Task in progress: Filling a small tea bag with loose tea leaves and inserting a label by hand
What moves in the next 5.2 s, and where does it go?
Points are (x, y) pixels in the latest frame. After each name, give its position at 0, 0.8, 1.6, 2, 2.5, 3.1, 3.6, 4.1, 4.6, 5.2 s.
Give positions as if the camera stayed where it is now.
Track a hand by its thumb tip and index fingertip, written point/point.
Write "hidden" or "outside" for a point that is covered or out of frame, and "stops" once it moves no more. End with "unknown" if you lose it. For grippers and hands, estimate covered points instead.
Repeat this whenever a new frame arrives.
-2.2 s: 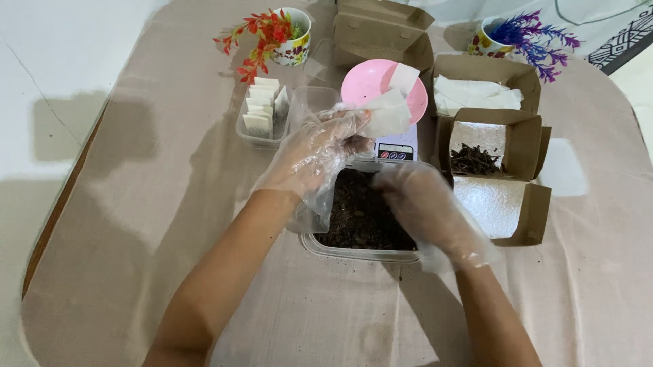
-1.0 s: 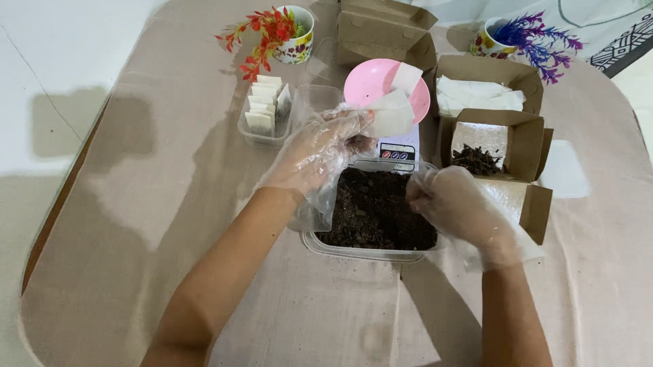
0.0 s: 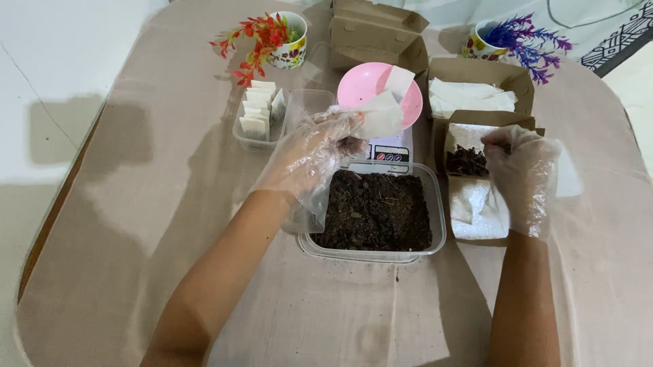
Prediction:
left hand: (358, 117)/(336, 111) (347, 121)/(357, 121) (358, 120)/(364, 120) (357, 122)/(366, 122) (363, 115)/(354, 123) (364, 116)/(360, 122) (360, 121)/(362, 119) (357, 124)/(359, 122) (352, 123)/(357, 124) (357, 119)/(362, 121)
right hand: (491, 144)/(480, 140) (400, 196)/(393, 194) (396, 207)/(392, 206) (395, 214)/(396, 213) (387, 211)/(388, 207) (389, 204)/(387, 199) (377, 201)/(374, 200) (375, 218)/(373, 209) (387, 202)/(383, 201) (464, 148)/(463, 147)

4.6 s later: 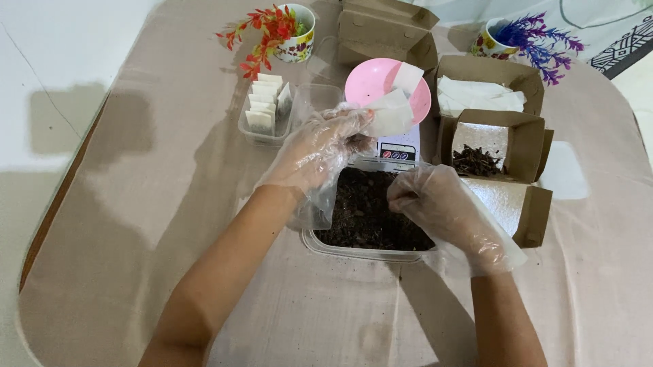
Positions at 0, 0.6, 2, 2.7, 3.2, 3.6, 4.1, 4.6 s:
right hand: (393, 201)/(389, 199) (472, 148)/(471, 147) (401, 201)/(391, 188) (410, 196)/(409, 190) (414, 197)/(408, 189) (407, 194)/(405, 192) (423, 176)/(414, 173) (498, 147)/(485, 139)

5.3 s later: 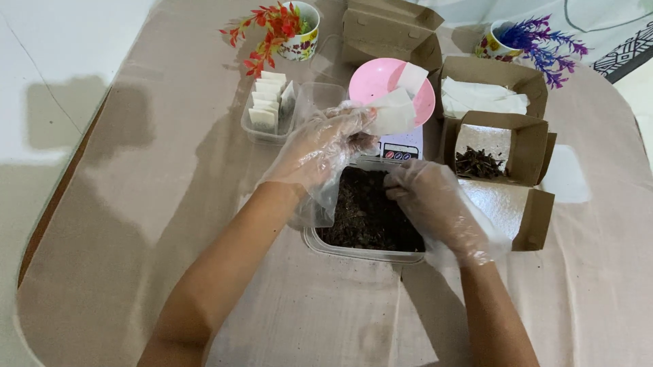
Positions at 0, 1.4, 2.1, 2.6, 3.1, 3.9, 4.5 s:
right hand: (391, 193)/(385, 186) (505, 155)/(494, 143) (404, 204)/(406, 196) (413, 195)/(407, 190) (403, 204)/(396, 195) (403, 199)/(395, 196) (486, 159)/(477, 148)

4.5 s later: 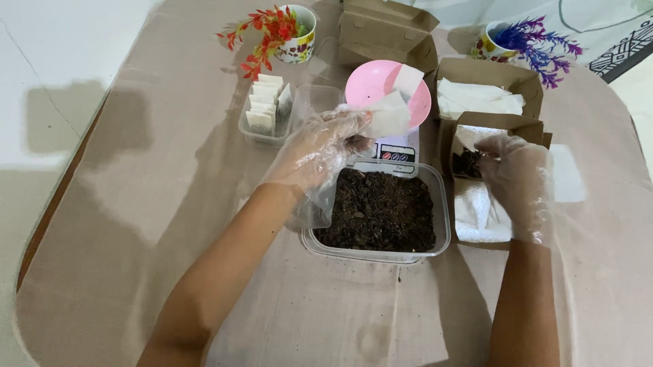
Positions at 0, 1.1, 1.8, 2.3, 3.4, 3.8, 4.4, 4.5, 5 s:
right hand: (482, 158)/(473, 148) (444, 164)/(443, 159) (386, 197)/(379, 191) (405, 194)/(398, 192) (410, 187)/(402, 184) (492, 146)/(483, 150) (386, 207)/(383, 197) (391, 200)/(387, 197) (405, 193)/(399, 190)

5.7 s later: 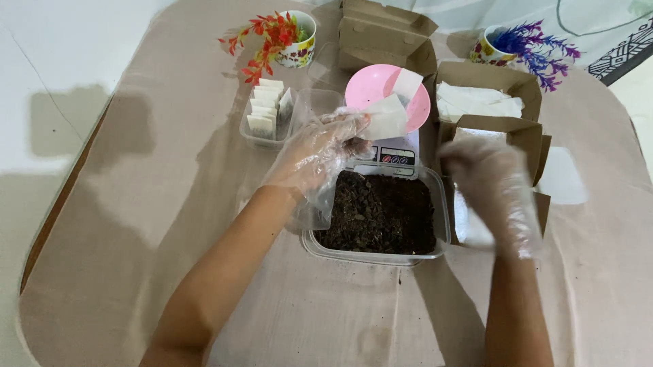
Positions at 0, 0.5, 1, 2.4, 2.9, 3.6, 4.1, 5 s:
right hand: (456, 157)/(442, 154) (404, 186)/(401, 186) (423, 195)/(417, 192) (406, 190)/(398, 190) (415, 190)/(405, 183) (439, 197)/(428, 187) (414, 198)/(407, 193) (407, 202)/(396, 200)

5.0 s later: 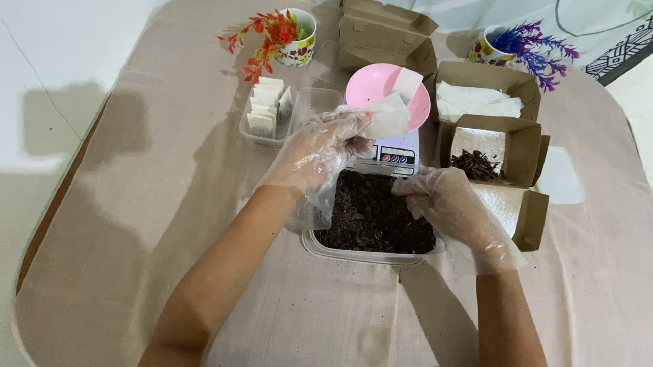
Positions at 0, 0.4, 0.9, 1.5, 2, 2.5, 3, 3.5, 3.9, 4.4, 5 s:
right hand: (408, 201)/(396, 199) (402, 199)/(396, 195) (403, 195)/(397, 191) (498, 157)/(491, 149) (401, 197)/(394, 189) (407, 205)/(399, 203) (403, 205)/(395, 202) (407, 204)/(397, 204) (400, 220)/(388, 214) (402, 205)/(393, 199) (408, 199)/(400, 196)

